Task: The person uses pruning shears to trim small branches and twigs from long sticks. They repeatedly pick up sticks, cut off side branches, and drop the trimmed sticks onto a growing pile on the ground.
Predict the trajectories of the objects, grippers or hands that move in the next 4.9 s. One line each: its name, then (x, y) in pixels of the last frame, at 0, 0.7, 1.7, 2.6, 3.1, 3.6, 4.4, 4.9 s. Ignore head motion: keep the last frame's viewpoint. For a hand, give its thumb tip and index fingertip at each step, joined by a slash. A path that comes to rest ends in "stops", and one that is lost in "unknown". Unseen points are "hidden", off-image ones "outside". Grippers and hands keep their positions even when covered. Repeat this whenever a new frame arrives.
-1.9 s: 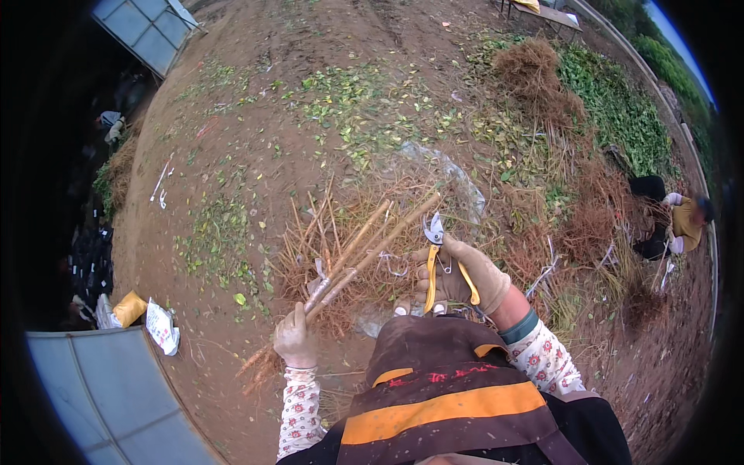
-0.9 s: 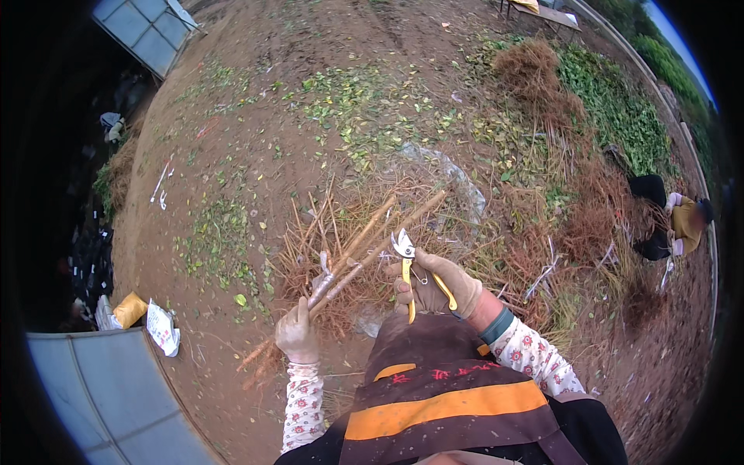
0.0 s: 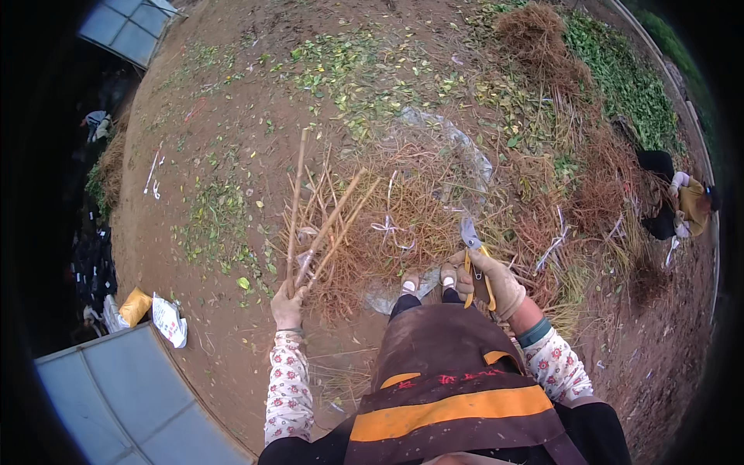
yellow-handled pruning shears: (474, 248) (497, 340) (486, 339) (531, 307) (502, 303) (498, 291) (602, 248) (548, 160)
bunch of bare sticks: (307, 253) (373, 216) hidden hidden hidden hidden hidden hidden
bunch of rooted saplings with twigs: hidden hidden hidden (517, 285) (492, 289) (491, 281) (487, 145) (246, 208)
thin green twig: hidden hidden hidden (534, 293) (505, 294) (500, 284) (561, 185) (508, 120)
left hand: (303, 288)/(295, 278) (393, 258)/(390, 243) (526, 247)/(520, 236) (491, 271)/(483, 261) (505, 269)/(496, 264) (502, 279)/(496, 283) (501, 167)/(493, 162) (221, 206)/(234, 201)
right hand: (472, 248)/(455, 259) (494, 334)/(489, 337) (484, 331)/(481, 329) (524, 302)/(521, 298) (499, 299)/(496, 299) (494, 291)/(499, 287) (592, 245)/(605, 229) (533, 165)/(542, 149)

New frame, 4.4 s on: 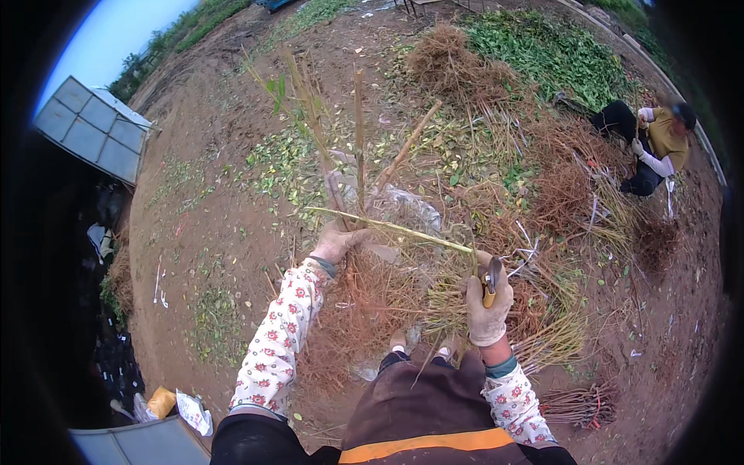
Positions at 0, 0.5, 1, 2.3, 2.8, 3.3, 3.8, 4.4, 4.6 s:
yellow-handled pruning shears: (492, 277) (384, 211) (263, 316) (300, 314) (313, 330) (302, 301) (309, 292) (338, 300) (305, 335)
bunch of rooted saplings with twigs: (349, 215) (188, 306) (188, 341) (195, 368) (199, 375) (211, 390) (220, 387) (226, 362) (227, 355)
thin green twig: (401, 230) (336, 190) hidden hidden hidden hidden hidden hidden hidden
left hand: (366, 231)/(364, 227) (173, 306)/(181, 302) (180, 337)/(190, 326) (194, 360)/(190, 357) (195, 375)/(195, 370) (202, 394)/(206, 388) (209, 391)/(212, 386) (209, 371)/(216, 361) (210, 366)/(218, 355)
right hand: (476, 278)/(485, 253) (367, 223)/(378, 202) (261, 326)/(263, 305) (295, 329)/(312, 331) (305, 337)/(316, 336) (292, 308)/(307, 318) (298, 301)/(314, 300) (328, 313)/(340, 312) (305, 346)/(315, 330)

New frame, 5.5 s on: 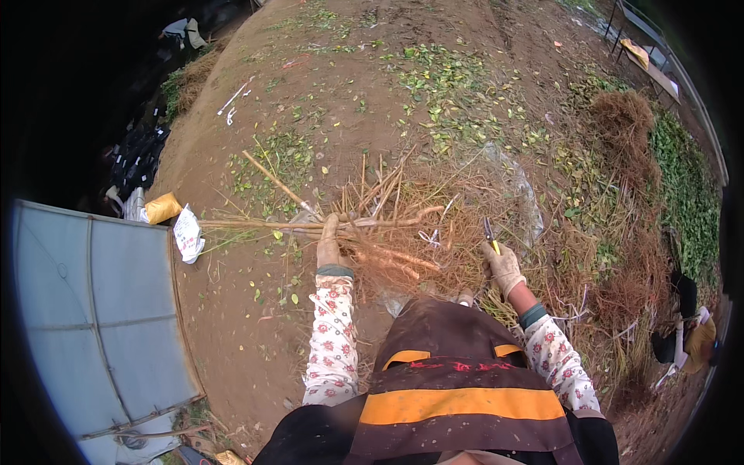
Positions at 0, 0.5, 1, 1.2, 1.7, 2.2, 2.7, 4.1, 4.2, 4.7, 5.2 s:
yellow-handled pruning shears: (492, 239) (479, 270) (450, 256) (464, 258) (488, 243) (469, 246) (476, 247) (522, 231) (507, 228) (496, 239) (486, 252)
bunch of rooted saplings with twigs: (325, 228) (373, 193) (421, 219) (423, 221) (419, 215) (423, 210) (430, 220) (422, 207) (425, 208) (441, 218) (453, 226)
left hand: (339, 221)/(341, 216) (391, 215)/(393, 211) (424, 253)/(415, 235) (426, 260)/(418, 242) (421, 266)/(414, 253) (413, 249)/(400, 240) (420, 256)/(408, 245) (418, 247)/(409, 235) (417, 245)/(408, 231) (428, 258)/(420, 244) (440, 275)/(441, 263)
right hand: (477, 245)/(477, 251) (464, 276)/(456, 282) (452, 251)/(432, 263) (465, 259)/(442, 275) (491, 240)/(469, 261) (482, 238)/(448, 254) (478, 244)/(456, 256) (518, 229)/(496, 236) (510, 227)/(484, 235) (501, 239)/(474, 256) (498, 251)/(461, 263)

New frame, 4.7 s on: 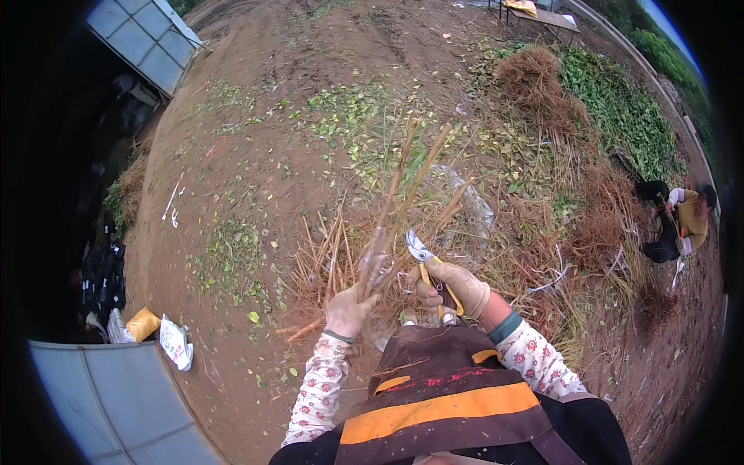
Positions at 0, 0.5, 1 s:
yellow-handled pruning shears: (424, 260) (418, 276) (428, 275)
bunch of rooted saplings with twigs: (375, 258) (388, 261) (389, 266)
left hand: (378, 297)/(368, 288) (393, 309)/(392, 298) (392, 310)/(386, 300)
right hand: (428, 259)/(411, 282) (428, 270)/(401, 294) (433, 269)/(414, 297)

